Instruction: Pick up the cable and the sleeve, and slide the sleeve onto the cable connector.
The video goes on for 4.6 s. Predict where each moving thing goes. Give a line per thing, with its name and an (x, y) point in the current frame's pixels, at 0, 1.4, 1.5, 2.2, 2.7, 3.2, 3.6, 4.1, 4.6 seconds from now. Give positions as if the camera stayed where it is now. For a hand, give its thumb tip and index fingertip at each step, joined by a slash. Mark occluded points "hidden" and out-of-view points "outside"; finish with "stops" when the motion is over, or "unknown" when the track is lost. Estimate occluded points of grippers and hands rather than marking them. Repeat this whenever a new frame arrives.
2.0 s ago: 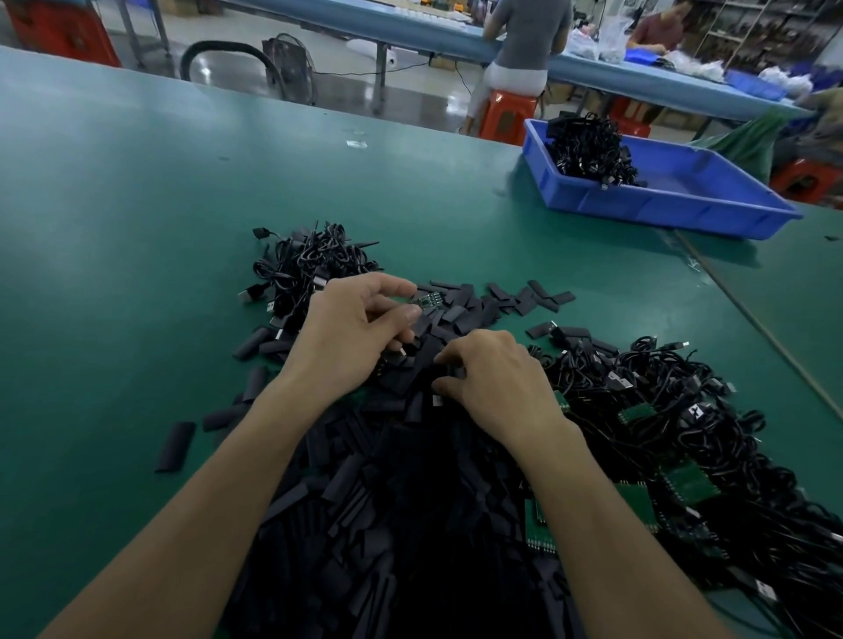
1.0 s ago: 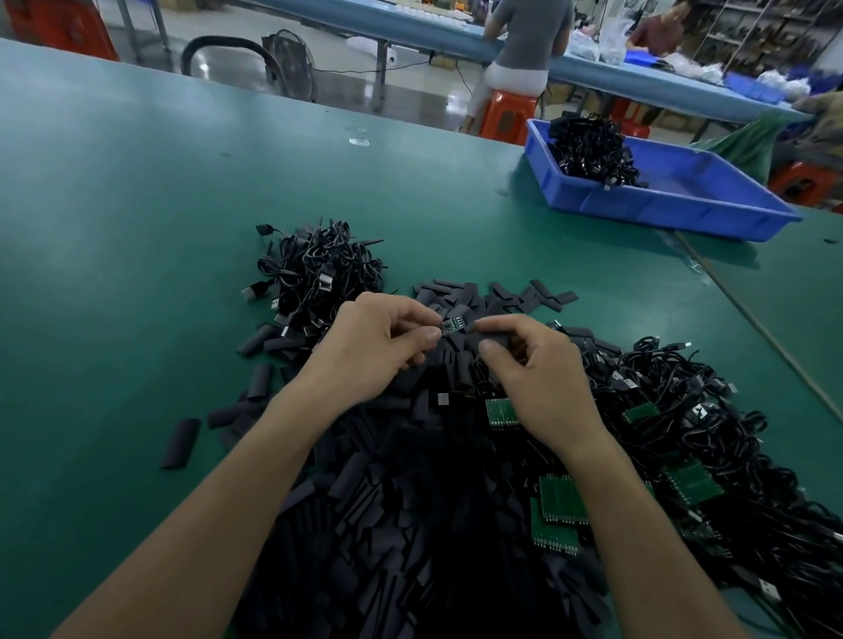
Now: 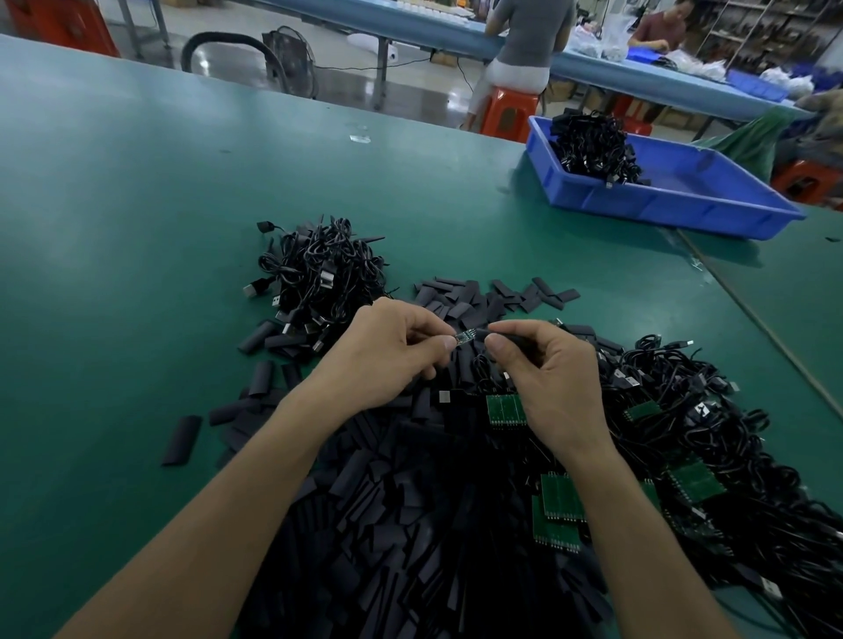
black USB cable with small circuit board: (462, 337) (464, 345) (464, 345) (465, 358) (467, 359) (455, 349) (359, 265) (333, 263) hidden
flat black sleeve: (507, 340) (495, 347) (492, 347) (489, 338) (484, 324) (518, 306) (367, 200) (338, 212) (309, 223)
green circuit board strip with cables: (506, 410) (506, 410) (506, 410) (506, 410) (506, 410) (506, 410) (518, 406) (540, 365) (548, 346)
left hand: (447, 337)/(456, 344) (457, 340)/(446, 365) (455, 342)/(449, 363) (457, 350)/(460, 359) (468, 349)/(471, 363) (469, 361)/(470, 364) (373, 226)/(379, 256) (343, 205)/(320, 246) (526, 351)/(513, 338)
right hand: (487, 338)/(489, 326) (478, 352)/(479, 334) (474, 354)/(478, 331) (476, 347)/(484, 317) (473, 333)/(496, 300) (505, 305)/(532, 295) (488, 419)/(486, 380) (506, 366)/(514, 367) (524, 350)/(525, 353)

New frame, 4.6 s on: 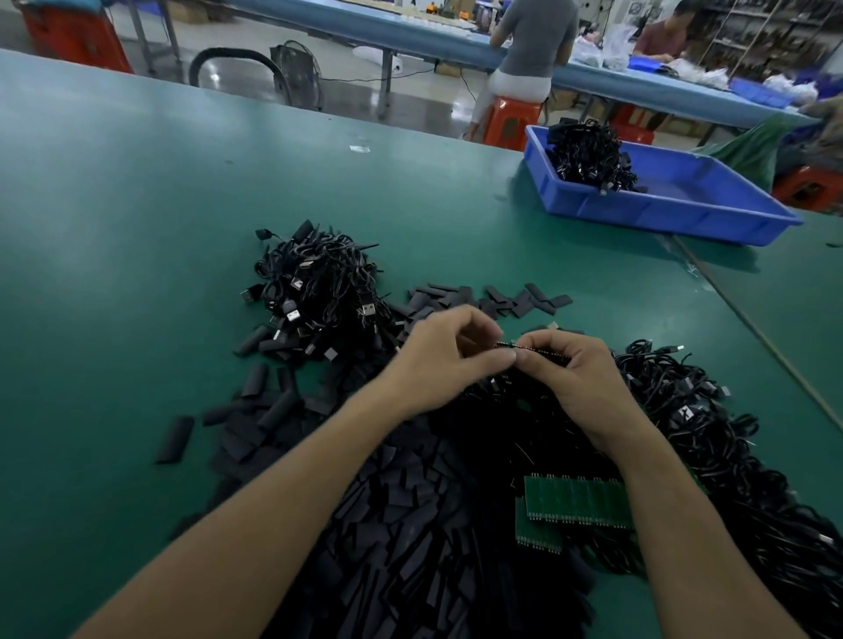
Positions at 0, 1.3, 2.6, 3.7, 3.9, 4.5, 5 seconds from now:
green circuit board strip with cables: (527, 349) (555, 310) (465, 392) stops
black USB cable with small circuit board: hidden (455, 311) (430, 313) (442, 330) (443, 330) (438, 338) (445, 334)
flat black sleeve: hidden hidden (450, 365) (479, 325) (475, 323) (470, 332) (467, 333)
left hand: (511, 355)/(499, 342) (449, 267)/(458, 275) (420, 310)/(419, 319) (425, 322)/(423, 342) (428, 321)/(427, 343) (428, 321)/(431, 349) (444, 332)/(431, 341)
right hand: (509, 354)/(510, 357) (557, 302)/(563, 302) (436, 367)/(444, 359) (476, 327)/(479, 316) (472, 330)/(476, 313) (461, 349)/(463, 319) (465, 341)/(462, 323)

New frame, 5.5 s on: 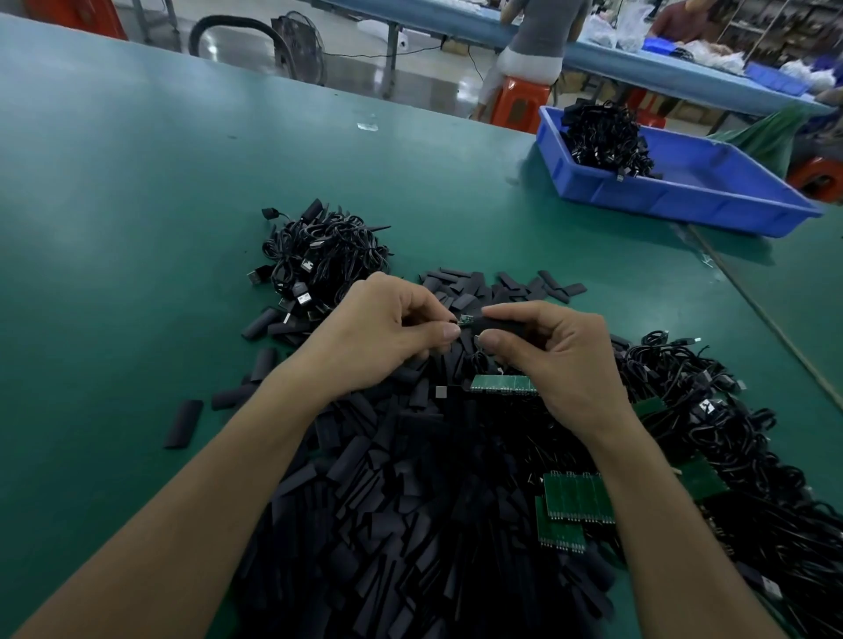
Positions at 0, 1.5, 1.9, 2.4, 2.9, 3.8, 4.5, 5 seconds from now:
green circuit board strip with cables: (503, 383) (503, 383) (503, 383) (513, 373) (535, 333) (548, 336) (521, 380) hidden
black USB cable with small circuit board: (461, 321) (468, 338) (455, 337) (334, 206) hidden hidden hidden hidden
flat black sleeve: (497, 325) (483, 299) (525, 291) (316, 149) (301, 206) stops
black USB cable with small circuit board: hidden hidden hidden hidden hidden (513, 348) (435, 245) (408, 277)
left hand: (453, 328)/(453, 335) (478, 336)/(476, 360) (477, 337)/(466, 352) (345, 201)/(347, 196) (436, 232)/(434, 220) (523, 341)/(523, 348) (423, 250)/(446, 220) (393, 286)/(399, 284)
right hand: (483, 336)/(482, 309) (466, 305)/(492, 271) (509, 280)/(539, 275) (487, 381)/(474, 368) (511, 339)/(516, 331) (531, 341)/(522, 328) (475, 398)/(495, 389) (467, 358)/(457, 309)

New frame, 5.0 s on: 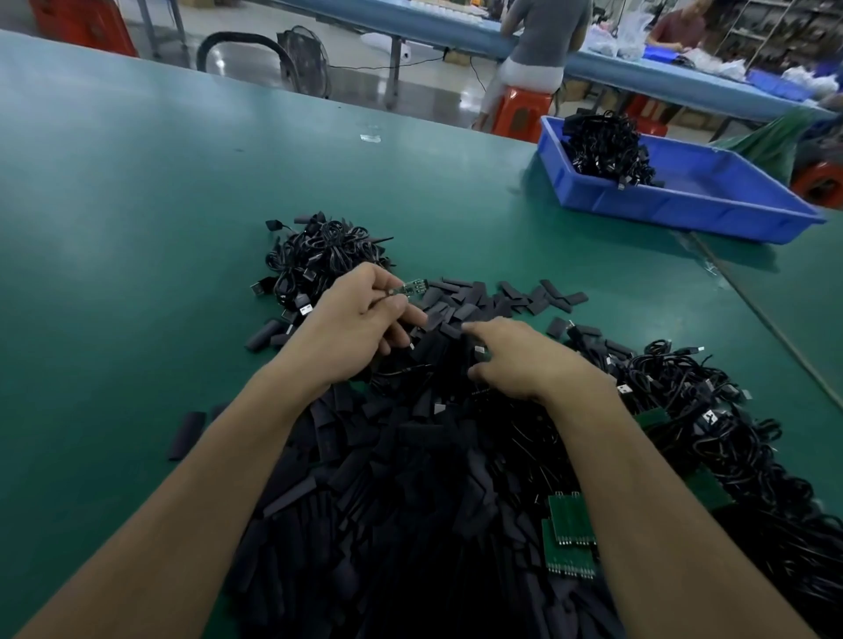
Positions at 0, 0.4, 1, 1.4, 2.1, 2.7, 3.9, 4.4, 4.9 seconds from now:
black USB cable with small circuit board: (410, 289) (430, 310) (445, 325) (452, 329) (457, 325) (460, 325) (460, 336) (463, 343) (469, 351)
flat black sleeve: hidden hidden (489, 371) (493, 339) (494, 325) (492, 322) (495, 341) (502, 346) (508, 350)
left hand: (394, 298)/(401, 296) (412, 310)/(421, 300) (431, 323)/(434, 329) (438, 330)/(435, 324) (445, 325)/(441, 324) (449, 326)/(445, 332) (463, 335)/(443, 346) (455, 343)/(451, 357) (461, 356)/(455, 366)
right hand: (469, 368)/(459, 319) (483, 366)/(470, 360) (473, 379)/(478, 363) (477, 342)/(471, 319) (491, 324)/(487, 314) (485, 323)/(489, 304) (480, 342)/(474, 321) (482, 346)/(478, 328) (483, 350)/(479, 337)

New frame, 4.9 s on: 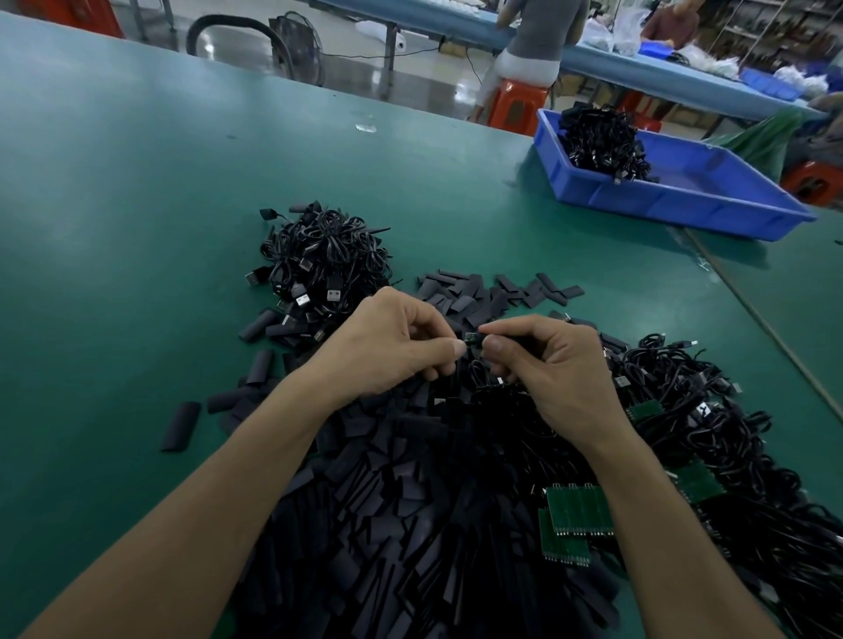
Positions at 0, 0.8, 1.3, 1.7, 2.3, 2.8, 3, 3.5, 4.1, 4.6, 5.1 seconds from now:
green circuit board strip with cables: (499, 385) (499, 385) (499, 385) (499, 385) (499, 385) (499, 385) (499, 385) (529, 356) (545, 338) (549, 343) (523, 369)
black USB cable with small circuit board: (468, 343) (464, 334) (463, 339) (464, 346) (464, 334) (450, 319) (399, 244) (330, 253) (302, 276) (302, 276) hidden
flat black sleeve: (507, 341) (503, 336) (496, 337) (489, 321) (485, 312) (517, 273) hidden hidden hidden hidden hidden
black USB cable with small circuit board: hidden hidden hidden hidden hidden hidden hidden hidden hidden (521, 354) (432, 243)
left hand: (460, 347)/(453, 357) (462, 333)/(451, 350) (462, 338)/(452, 351) (461, 339)/(461, 355) (461, 321)/(462, 338) (470, 337)/(460, 328) (422, 249)/(413, 273) (331, 229)/(327, 230) (529, 346)/(511, 347) (528, 348)/(524, 352) (417, 224)/(434, 247)
right hand: (482, 341)/(479, 328) (478, 332)/(476, 325) (473, 341)/(470, 322) (493, 317)/(513, 304) (478, 325)/(504, 300) (517, 276)/(541, 262) (473, 326)/(483, 285) (495, 356)/(499, 360) (528, 335)/(528, 335) (535, 337)/(523, 341) (499, 357)/(515, 357)

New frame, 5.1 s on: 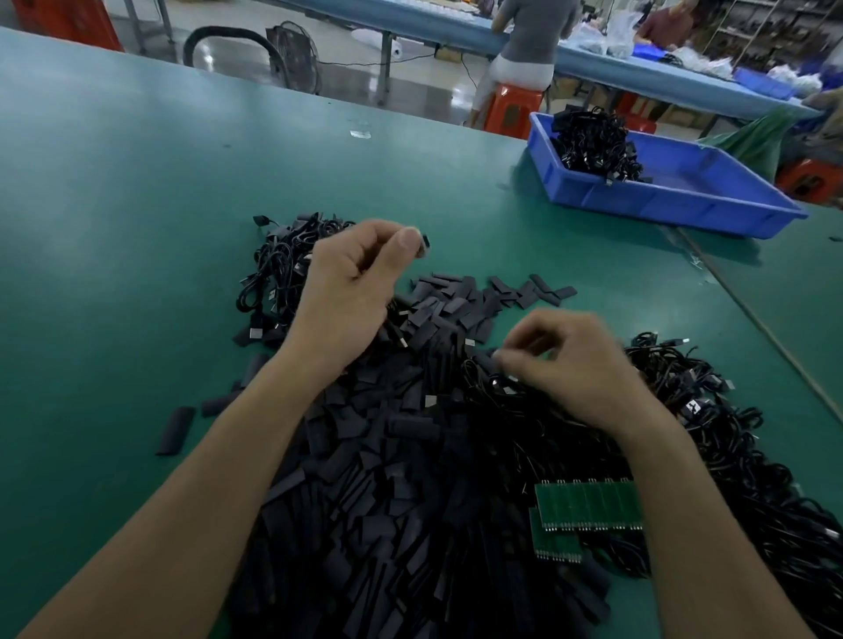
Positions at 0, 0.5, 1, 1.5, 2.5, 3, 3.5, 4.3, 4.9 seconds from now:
green circuit board strip with cables: (511, 369) (485, 389) stops
black USB cable with small circuit board: (419, 246) (416, 289) (436, 322) (449, 323) (449, 321) (449, 332) (438, 345) (445, 349) (435, 341)
flat black sleeve: hidden (456, 364) (486, 328) (497, 324) (489, 320) (480, 330) (476, 335) (479, 337) (460, 320)
left hand: (404, 228)/(421, 250) (395, 293)/(408, 288) (414, 323)/(422, 321) (427, 323)/(437, 322) (428, 323)/(440, 323) (438, 332)/(434, 326) (449, 333)/(438, 351) (441, 340)/(438, 362) (447, 328)/(434, 360)
right hand: (489, 358)/(504, 357) (437, 380)/(445, 342) (467, 329)/(482, 318) (477, 327)/(483, 306) (470, 327)/(477, 305) (466, 338)/(461, 320) (462, 339)/(459, 316) (457, 339)/(456, 322) (463, 316)/(480, 293)

